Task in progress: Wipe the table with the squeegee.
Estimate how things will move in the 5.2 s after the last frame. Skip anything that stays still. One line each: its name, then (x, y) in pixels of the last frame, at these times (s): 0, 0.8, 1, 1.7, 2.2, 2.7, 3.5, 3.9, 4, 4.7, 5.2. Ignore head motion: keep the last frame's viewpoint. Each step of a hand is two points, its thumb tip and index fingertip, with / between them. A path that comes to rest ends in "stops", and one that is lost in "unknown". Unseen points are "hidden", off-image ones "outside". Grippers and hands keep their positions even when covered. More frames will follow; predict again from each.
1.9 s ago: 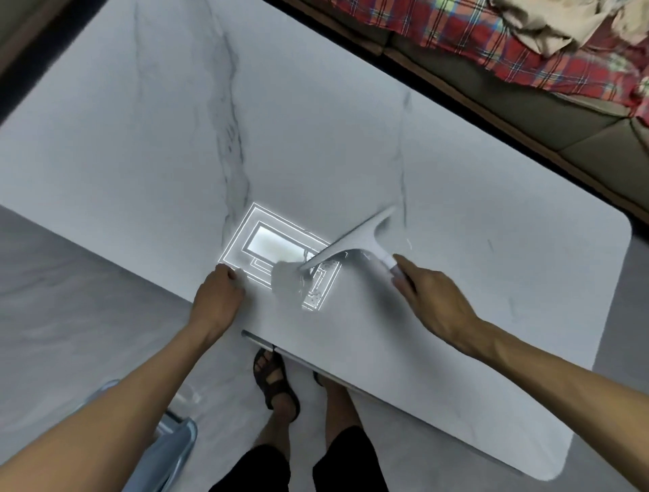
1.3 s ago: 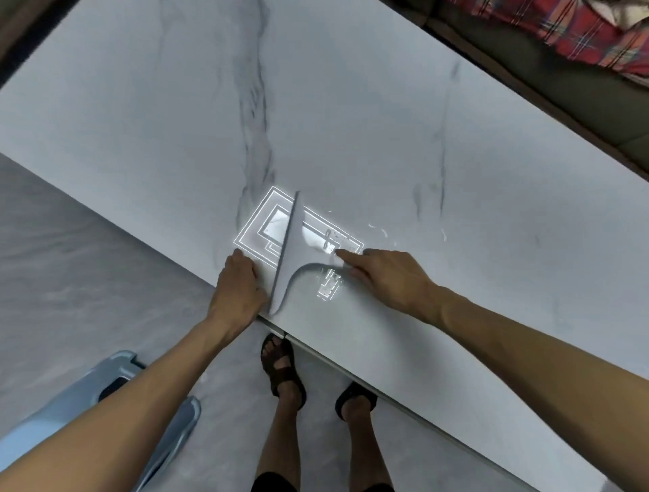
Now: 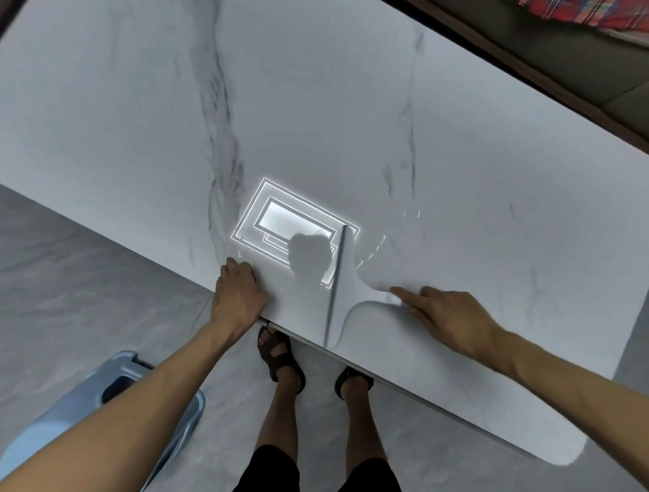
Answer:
white squeegee: (357, 292) (333, 310) (403, 311) (220, 293) (322, 271) (459, 291) (416, 346) (480, 342) (442, 362) (510, 248) (496, 43)
left hand: (251, 292)/(253, 285) (260, 306)/(267, 302) (286, 313)/(290, 305) (177, 285)/(173, 280) (254, 286)/(255, 276) (336, 318)/(332, 303) (340, 337)/(344, 327) (352, 331)/(352, 320) (349, 331)/(349, 320) (375, 277)/(369, 269) (366, 201)/(361, 198)
right hand: (412, 307)/(392, 285) (385, 322)/(362, 299) (457, 324)/(437, 303) (268, 284)/(246, 272) (371, 282)/(354, 265) (518, 306)/(495, 288) (472, 350)/(448, 333) (530, 352)/(504, 333) (491, 363)/(466, 347) (568, 257)/(546, 236) (513, 61)/(502, 54)

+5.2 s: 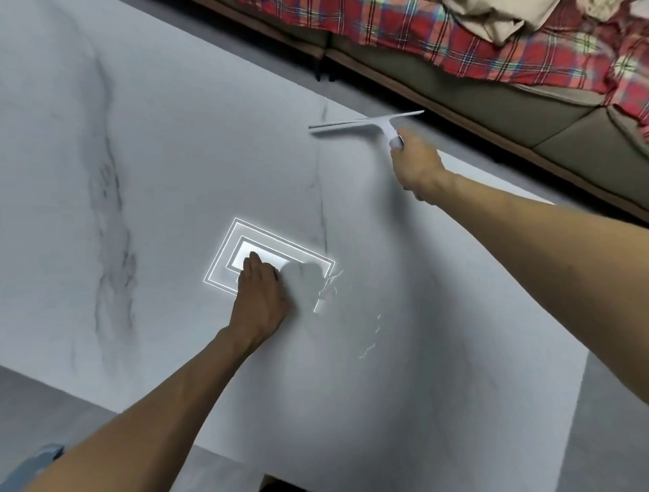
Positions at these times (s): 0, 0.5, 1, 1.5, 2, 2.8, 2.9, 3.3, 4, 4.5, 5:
white squeegee: (383, 124) (416, 229) (453, 162) (457, 259) (340, 144) (439, 235) (446, 191) (444, 199) (485, 160) (431, 230) (533, 201)
left hand: (266, 290)/(267, 283) (263, 287)/(263, 277) (255, 292)/(258, 290) (261, 310)/(269, 303) (237, 290)/(235, 288) (306, 303)/(296, 301) (307, 302)/(297, 298) (310, 302)/(306, 296) (341, 308)/(330, 299) (336, 312)/(337, 304) (356, 328)/(350, 308)
right hand: (400, 142)/(393, 132) (461, 273)/(451, 244) (459, 186)/(458, 175) (489, 288)/(482, 258) (345, 177)/(350, 148) (496, 262)/(476, 236) (483, 214)/(474, 193) (474, 246)/(468, 219) (493, 186)/(483, 179) (477, 275)/(465, 247) (544, 229)/(536, 221)

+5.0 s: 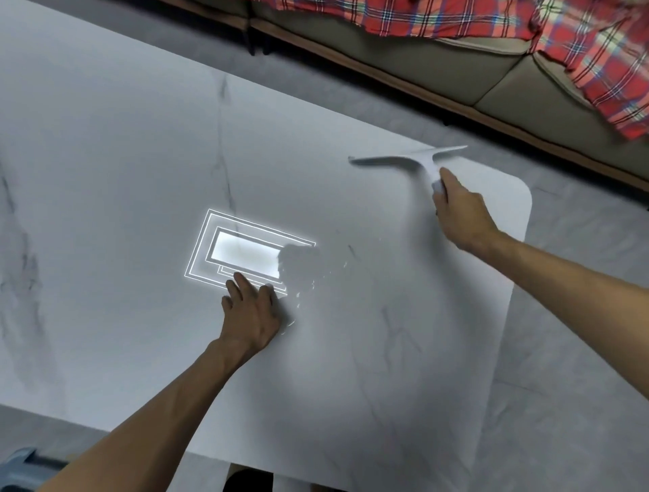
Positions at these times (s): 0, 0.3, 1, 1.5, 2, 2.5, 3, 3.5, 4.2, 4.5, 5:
white squeegee: (425, 158) (411, 202) (448, 182) (396, 183) (352, 245) (396, 334) (183, 429) (323, 360) (207, 458) (292, 444) (236, 488)
left hand: (266, 305)/(264, 286) (269, 303)/(269, 283) (273, 309)/(272, 294) (260, 303)/(258, 300) (245, 366)/(245, 345) (232, 372)/(223, 392) (154, 413)/(152, 418) (227, 415)/(222, 395) (174, 444)/(171, 438) (198, 451)/(201, 429) (181, 457)/(185, 446)
right hand: (436, 187)/(433, 179) (427, 256)/(432, 226) (442, 214)/(438, 202) (407, 216)/(411, 182) (387, 286)/(376, 255) (445, 376)/(426, 344) (233, 425)/(212, 405) (379, 381)/(361, 358) (261, 459)/(237, 440) (352, 450)/(330, 426) (290, 489)/(266, 467)

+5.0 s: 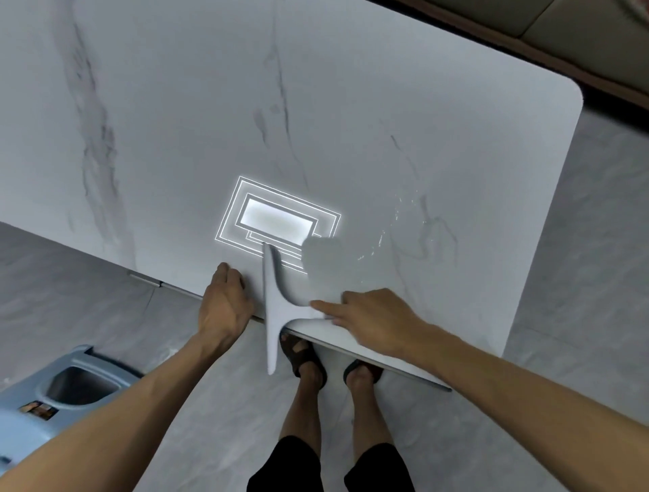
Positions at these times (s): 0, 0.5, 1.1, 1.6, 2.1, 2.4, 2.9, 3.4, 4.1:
white squeegee: (286, 311) (369, 302) (365, 349) (470, 305) (358, 331) (393, 275) (479, 200) (458, 60) (493, 191)
left hand: (234, 298)/(238, 292) (292, 315)/(293, 299) (315, 323)/(318, 319) (357, 329)/(351, 313) (311, 307)/(310, 302) (333, 300)/(334, 289) (366, 263)/(368, 256) (354, 221)/(343, 214) (362, 222)/(355, 215)
right hand: (334, 317)/(312, 300) (425, 308)/(402, 291) (415, 337)/(387, 331) (522, 297)/(492, 284) (402, 311)/(376, 308) (441, 264)/(417, 258) (538, 209)/(519, 191) (465, 81)/(458, 81) (554, 209)/(536, 183)

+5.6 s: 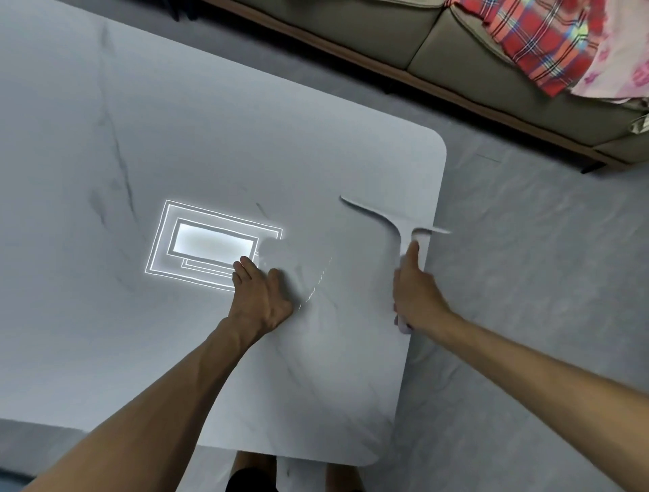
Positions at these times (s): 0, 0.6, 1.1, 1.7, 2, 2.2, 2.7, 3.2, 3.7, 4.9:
white squeegee: (406, 227) (409, 171) (377, 301) (384, 206) (307, 302) (328, 355) (259, 454) (325, 430) (328, 468) (443, 432)
left hand: (272, 294)/(267, 278) (266, 303)/(258, 303) (260, 369)/(252, 358) (242, 391)/(239, 385) (236, 422)/(233, 416) (243, 432)/(239, 425) (182, 446)/(183, 447) (239, 455)/(237, 442) (263, 460)/(263, 454) (302, 455)/(296, 439)
right hand: (398, 262)/(389, 245) (410, 208)/(398, 189) (421, 354)/(404, 312) (387, 234)/(376, 223) (337, 346)/(324, 303) (378, 395)/(358, 359) (310, 466)/(285, 437) (375, 433)/(351, 411) (377, 469)/(350, 448) (490, 423)/(458, 404)

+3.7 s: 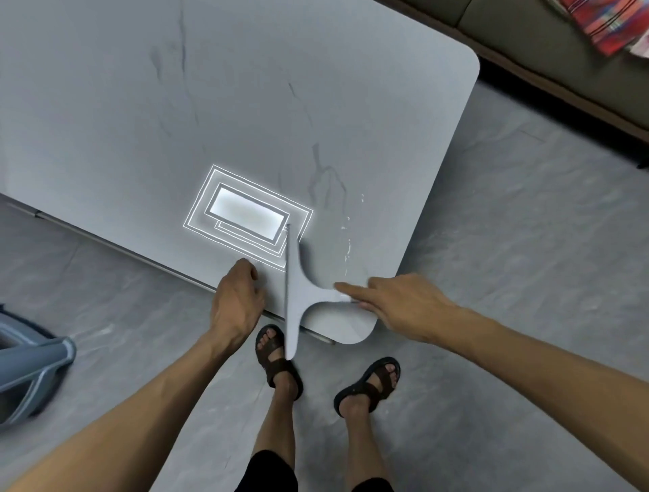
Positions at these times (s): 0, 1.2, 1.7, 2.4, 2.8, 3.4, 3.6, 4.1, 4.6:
white squeegee: (308, 293) (425, 284) (301, 300) (425, 255) (467, 217) (434, 101) (413, 125) (442, 232) (461, 151)
left hand: (252, 292)/(253, 284) (287, 299)/(285, 289) (262, 271)/(262, 269) (315, 277)/(311, 262) (320, 273)/(315, 259) (320, 278)/(317, 267) (323, 280)/(318, 268) (322, 278)/(316, 264) (322, 281)/(318, 270)
right hand: (354, 303)/(332, 283) (474, 275)/(445, 263) (338, 279)/(315, 276) (477, 261)/(456, 247) (518, 230)/(501, 219) (433, 121)/(428, 120) (428, 158)/(425, 135) (488, 261)/(472, 238) (466, 164)/(453, 169)

